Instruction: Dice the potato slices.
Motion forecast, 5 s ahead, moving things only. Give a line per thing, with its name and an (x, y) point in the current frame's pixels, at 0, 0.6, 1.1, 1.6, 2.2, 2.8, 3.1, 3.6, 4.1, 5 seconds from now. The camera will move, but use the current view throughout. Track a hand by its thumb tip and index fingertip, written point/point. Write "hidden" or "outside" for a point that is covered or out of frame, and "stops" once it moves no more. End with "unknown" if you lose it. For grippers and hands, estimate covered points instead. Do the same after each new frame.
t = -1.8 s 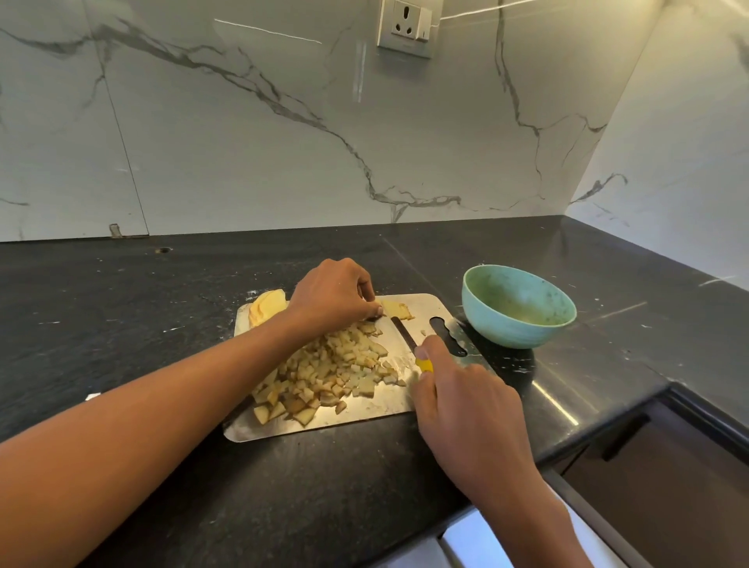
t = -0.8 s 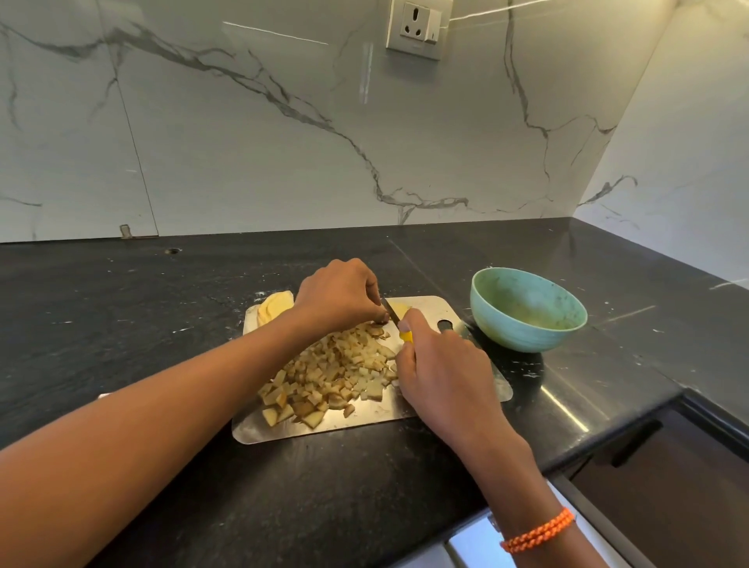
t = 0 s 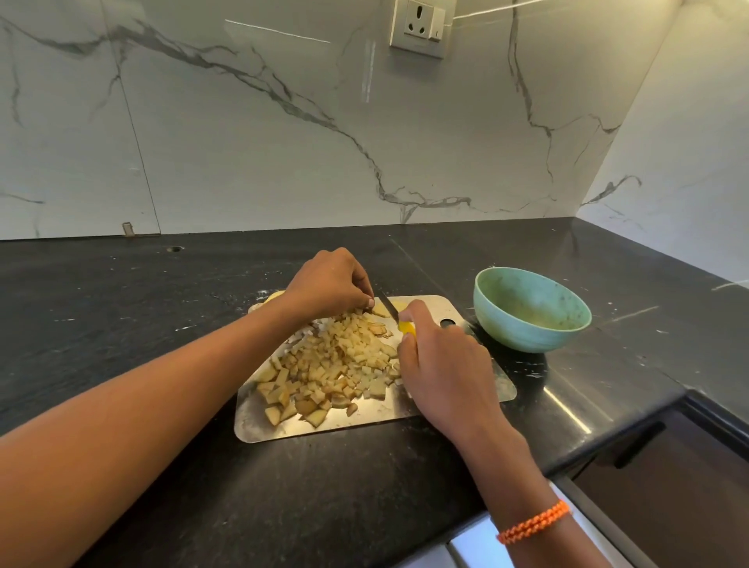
yellow-handled knife: (404, 323) (408, 340) (449, 324) (443, 328) (463, 348) (397, 349) (395, 342) (412, 333) (404, 334) (404, 334)
left hand: (371, 300)/(372, 298) (381, 305)/(372, 303) (366, 283)/(373, 290) (363, 290)/(379, 295) (363, 290)/(384, 301) (349, 282)/(367, 305) (350, 277)/(365, 291) (356, 296)/(360, 291) (342, 300)/(355, 286) (289, 311)/(300, 286)
right hand: (407, 328)/(399, 307) (407, 348)/(401, 326) (463, 333)/(453, 320) (457, 333)/(443, 320) (473, 352)/(460, 330) (407, 355)/(397, 333) (409, 352)/(395, 330) (429, 340)/(414, 321) (423, 343)/(409, 324) (422, 342)/(408, 324)

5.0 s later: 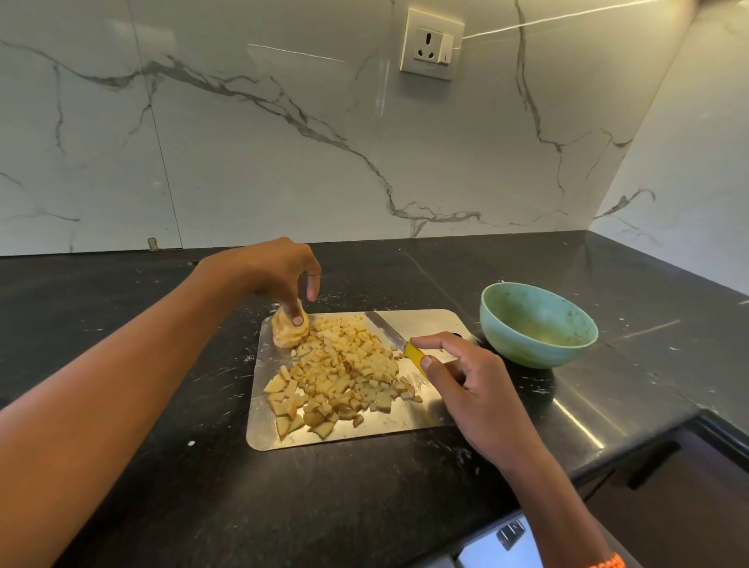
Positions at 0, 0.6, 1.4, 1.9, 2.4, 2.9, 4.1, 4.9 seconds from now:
yellow-handled knife: (410, 348) (447, 328) (433, 343) (423, 345) (445, 389) (426, 341) (451, 360) (454, 339)
round potato slice: (293, 321) (385, 303) (407, 332) (408, 335) (410, 341) (409, 334) (398, 326) (408, 325)
left hand: (300, 323)/(311, 300) (382, 283)/(399, 271) (410, 331)/(403, 320) (417, 330)/(403, 325) (414, 328)/(402, 320) (408, 328)/(399, 322) (395, 325)/(383, 321) (404, 320)/(419, 312)
right hand: (427, 356)/(413, 339) (463, 339)/(450, 323) (440, 348)/(435, 322) (420, 347)/(420, 323) (447, 395)/(439, 362) (427, 342)/(425, 314) (457, 367)/(451, 338) (461, 347)/(457, 319)

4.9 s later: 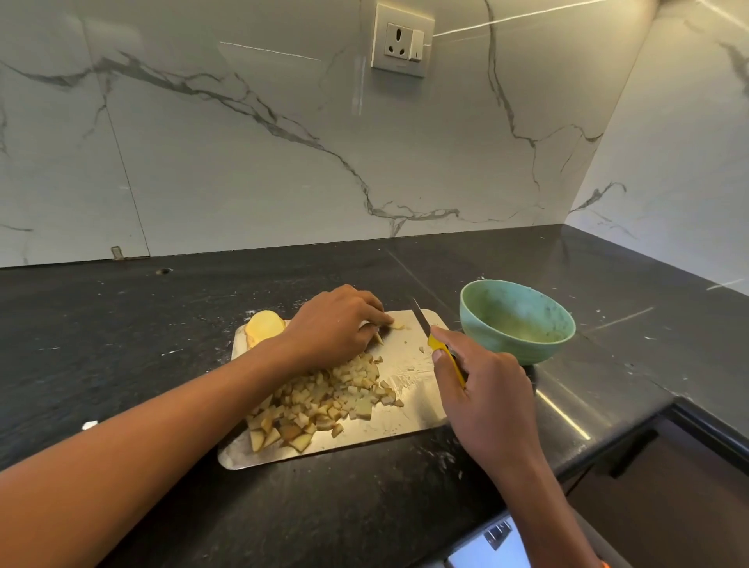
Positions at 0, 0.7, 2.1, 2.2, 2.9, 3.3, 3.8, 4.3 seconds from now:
yellow-handled knife: (433, 341) (433, 340) (433, 347) (432, 347) (426, 351) (419, 347) (416, 357) (417, 348)
left hand: (383, 322)/(398, 313) (374, 322)/(402, 319) (386, 322)/(395, 320) (390, 329)/(398, 323) (396, 325)/(392, 317) (395, 324)/(389, 319) (396, 322)/(388, 318) (390, 323)/(381, 310)
right hand: (440, 348)/(435, 320) (440, 349)/(435, 321) (440, 349)/(433, 326) (439, 349)/(434, 326) (430, 352)/(426, 326) (426, 354)/(419, 322) (422, 372)/(410, 337) (419, 358)/(411, 324)

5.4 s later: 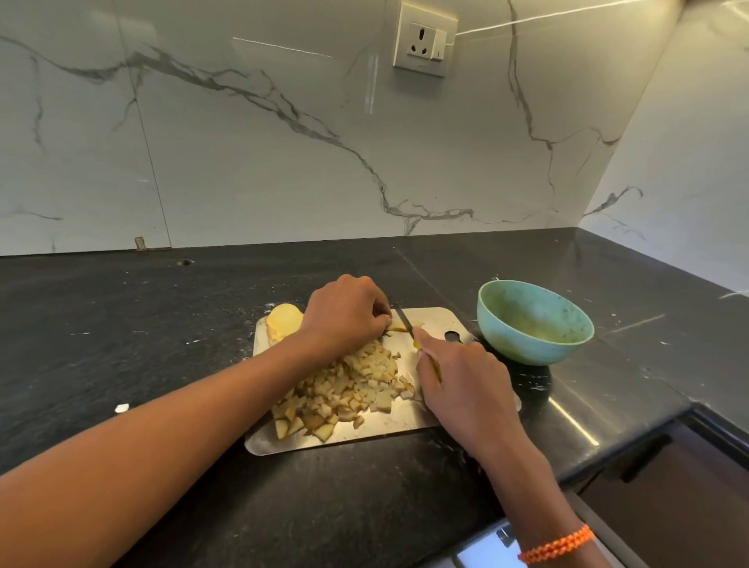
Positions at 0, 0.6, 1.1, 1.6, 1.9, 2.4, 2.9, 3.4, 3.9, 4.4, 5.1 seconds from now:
yellow-handled knife: (415, 338) (431, 372) (405, 343) (448, 350) (415, 353) (443, 349) (402, 359) (425, 340) (427, 340) (449, 328) (425, 342)
round potato slice: (286, 319) (286, 319) (286, 319) (286, 319) (286, 319) (286, 319) (286, 319) (286, 319) (286, 314) (403, 322) (404, 329)
left hand: (392, 312)/(388, 309) (395, 312)/(386, 312) (389, 311)/(381, 312) (386, 308)/(383, 312) (364, 298)/(382, 303) (358, 299)/(380, 316) (376, 305)/(389, 311) (303, 312)/(311, 303) (289, 318)/(297, 306) (400, 298)/(419, 284) (416, 331)/(395, 319)
right hand: (422, 343)/(412, 315) (436, 384)/(424, 349) (411, 350)/(400, 321) (458, 362)/(449, 331) (424, 361)/(410, 331) (454, 363)/(442, 333) (410, 373)/(403, 336) (435, 346)/(426, 320) (437, 346)/(430, 318) (457, 335)/(454, 309) (433, 351)/(423, 320)

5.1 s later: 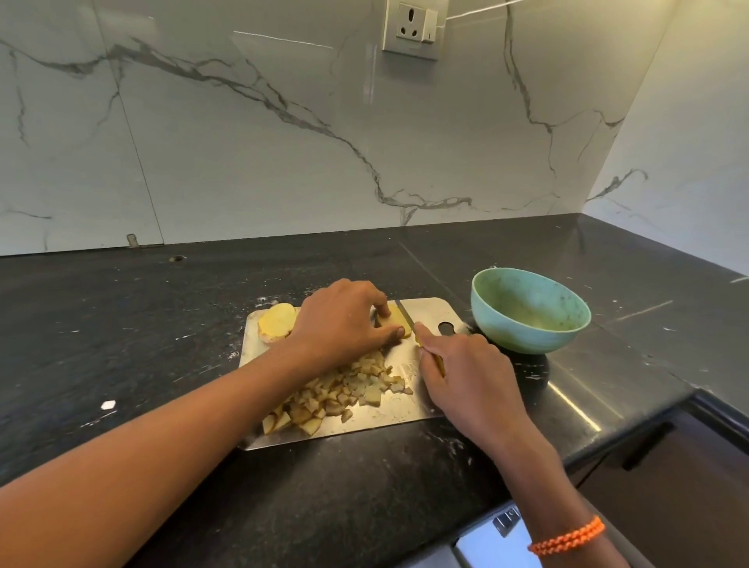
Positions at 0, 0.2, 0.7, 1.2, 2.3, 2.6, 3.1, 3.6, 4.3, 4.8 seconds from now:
yellow-handled knife: (415, 333) (412, 328) (432, 370) (412, 329) (407, 327) (400, 329) (437, 372) (403, 328) (438, 373) (399, 329)
left hand: (408, 322)/(388, 311) (408, 324)/(387, 309) (399, 320)/(385, 305) (403, 319)/(387, 306) (403, 318)/(383, 308) (401, 319)/(381, 310) (402, 318)/(383, 305) (398, 315)/(383, 304) (397, 317)/(382, 305) (391, 315)/(378, 309)
right hand: (423, 342)/(413, 310) (418, 338)/(409, 308) (438, 384)/(428, 348) (415, 330)/(408, 302) (410, 328)/(404, 300) (410, 339)/(396, 315) (440, 385)/(431, 347) (406, 327)/(399, 303) (442, 385)/(430, 347) (402, 328)/(395, 305)

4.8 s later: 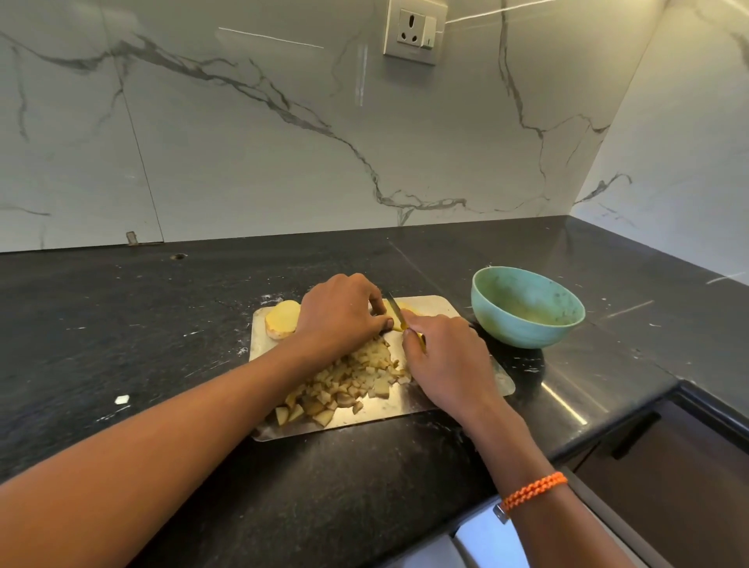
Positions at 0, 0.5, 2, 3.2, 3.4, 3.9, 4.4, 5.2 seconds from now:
yellow-handled knife: (405, 324) (404, 332) (438, 362) (437, 362) (444, 332) (451, 319) (441, 331) (434, 334)
left hand: (395, 312)/(382, 307) (393, 312)/(381, 310) (390, 309)/(381, 307) (385, 305)/(381, 304) (387, 304)/(382, 303) (404, 313)/(423, 296) (404, 309)/(399, 297) (415, 308)/(401, 309)
right hand: (408, 324)/(400, 302) (415, 349)/(401, 318) (444, 373)/(434, 339) (443, 371)/(430, 338) (452, 344)/(441, 315) (456, 330)/(448, 301) (447, 332)/(438, 309) (440, 338)/(429, 311)

